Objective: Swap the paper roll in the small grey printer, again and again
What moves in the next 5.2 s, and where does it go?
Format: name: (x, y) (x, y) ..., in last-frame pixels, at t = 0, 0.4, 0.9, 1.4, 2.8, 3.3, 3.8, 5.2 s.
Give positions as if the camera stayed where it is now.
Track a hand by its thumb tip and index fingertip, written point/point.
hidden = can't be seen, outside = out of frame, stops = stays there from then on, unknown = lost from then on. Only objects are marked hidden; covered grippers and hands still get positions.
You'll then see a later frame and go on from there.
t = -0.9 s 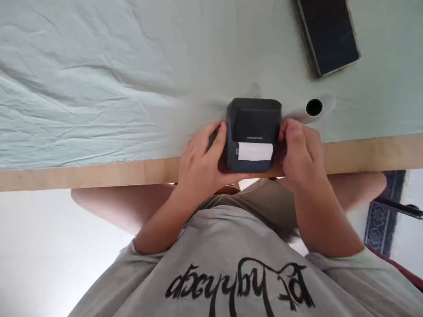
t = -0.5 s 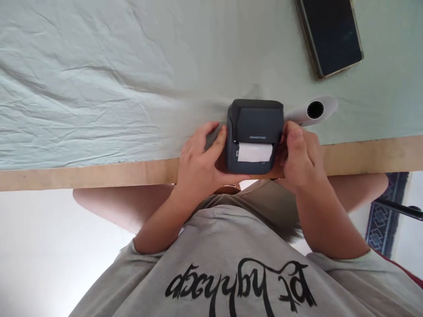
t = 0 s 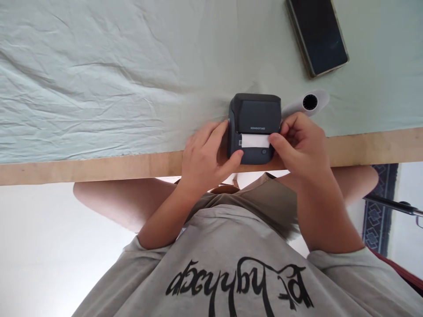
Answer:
white paper roll with narrow core: (255, 141) (255, 141) (253, 124) (405, 109) (343, 98) stops
white paper roll with wide black core: (305, 105) (305, 105) (305, 105) (305, 105) (303, 107) (298, 103) (296, 105) (255, 126)
right hand: (266, 135)/(282, 141) (295, 99)/(312, 102) (257, 125)/(250, 113) outside/(394, 76) (289, 116)/(309, 83) (287, 121)/(297, 85) (292, 118)/(301, 100) (258, 144)/(262, 145)

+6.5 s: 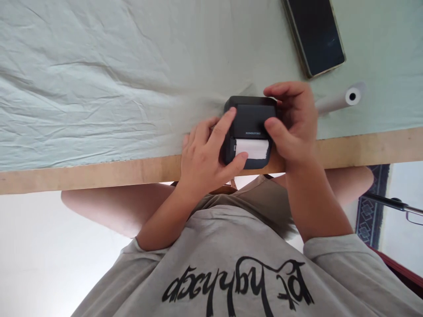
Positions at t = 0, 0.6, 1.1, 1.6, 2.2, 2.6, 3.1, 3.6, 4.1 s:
white paper roll with wide black core: (252, 149) (252, 149) (252, 149) (252, 149) (252, 149) (252, 149) (252, 149) (252, 149) (250, 129)
left hand: (247, 152)/(233, 114) (247, 149)/(240, 123) (246, 153)/(224, 114) (243, 155)/(224, 116) (250, 171)/(223, 121) (251, 173)/(224, 122) (252, 169)/(227, 123) (249, 164)/(225, 123) (248, 164)/(225, 123)
right hand: (266, 126)/(269, 96) (252, 134)/(246, 103) (273, 117)/(251, 101) (275, 112)/(252, 100) (277, 112)/(253, 101) (284, 112)/(266, 96) (273, 135)/(268, 95) (271, 120)/(278, 107) (253, 127)/(244, 112)

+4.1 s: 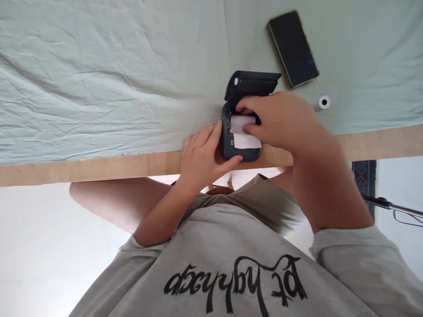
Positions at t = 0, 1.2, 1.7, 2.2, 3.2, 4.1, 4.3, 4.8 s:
white paper roll with narrow core: (323, 103) (323, 103) (323, 103) (323, 103) (316, 104) (298, 115) (247, 125) (239, 120)
white paper roll with wide black core: (244, 129) (277, 107) (286, 115) (284, 111) stops
right hand: (246, 127)/(238, 114) (270, 120)/(279, 101) (271, 128)/(287, 106) (317, 132)/(331, 90) (306, 121)/(314, 91) (286, 129)/(305, 117) (256, 132)/(244, 130) (247, 123)/(243, 123)

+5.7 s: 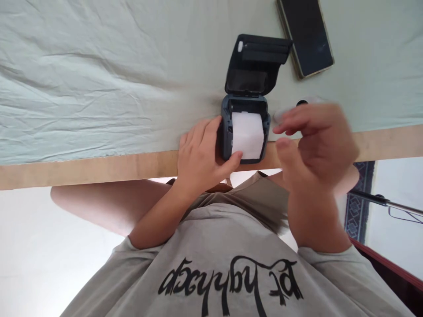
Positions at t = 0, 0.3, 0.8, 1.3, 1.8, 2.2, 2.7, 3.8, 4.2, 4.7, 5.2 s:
left hand: (239, 152)/(223, 121) (239, 152)/(224, 120) (241, 154)/(224, 120) (248, 158)/(238, 122) (246, 157)/(238, 125) (246, 155)/(237, 125) (249, 162)/(224, 117) (251, 166)/(218, 118) (251, 167)/(220, 118) (245, 165)/(218, 117) (252, 167)/(218, 116)
right hand: (275, 139)/(278, 127) (276, 93)/(297, 31) (284, 140)/(281, 136) (256, 121)/(280, 144) (251, 125)/(288, 140) (253, 125)/(283, 139) (268, 133)/(272, 140) (266, 133)/(266, 137) (262, 135)/(267, 143) (261, 134)/(269, 140) (263, 131)/(268, 137)

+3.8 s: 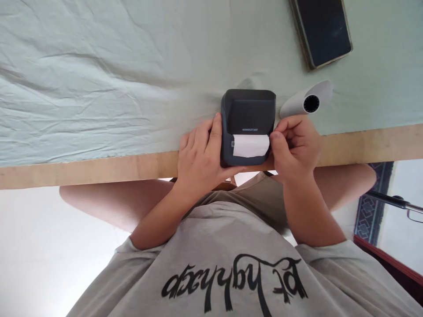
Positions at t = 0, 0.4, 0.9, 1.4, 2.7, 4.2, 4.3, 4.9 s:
right hand: (270, 133)/(270, 136) (265, 134)/(271, 143) (264, 133)/(273, 140) (266, 131)/(271, 137) (266, 136)/(276, 143) (263, 140)/(275, 141) (264, 138)/(274, 141) (257, 133)/(269, 140)

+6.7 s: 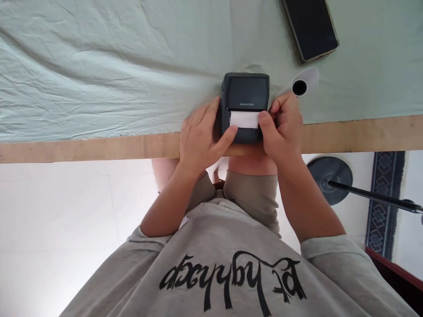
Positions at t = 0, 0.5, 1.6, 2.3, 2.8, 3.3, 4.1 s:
white paper roll with narrow core: (244, 120) (244, 120) (248, 98) (348, 96) (345, 95) (341, 95) (341, 95)
white paper roll with wide black core: (299, 87) (299, 87) (299, 87) (299, 87) (299, 87) (287, 92) (288, 99)
left hand: (239, 129)/(225, 98) (239, 127)/(221, 101) (222, 125)/(224, 99) (224, 124)/(224, 98) (226, 124)/(223, 98) (225, 123)/(223, 98) (239, 141)/(221, 109)
right hand: (257, 110)/(267, 118) (275, 84)/(285, 86) (261, 100)/(247, 81) (317, 110)/(334, 95) (301, 109)/(319, 83) (280, 109)/(287, 89) (277, 113)/(286, 95)

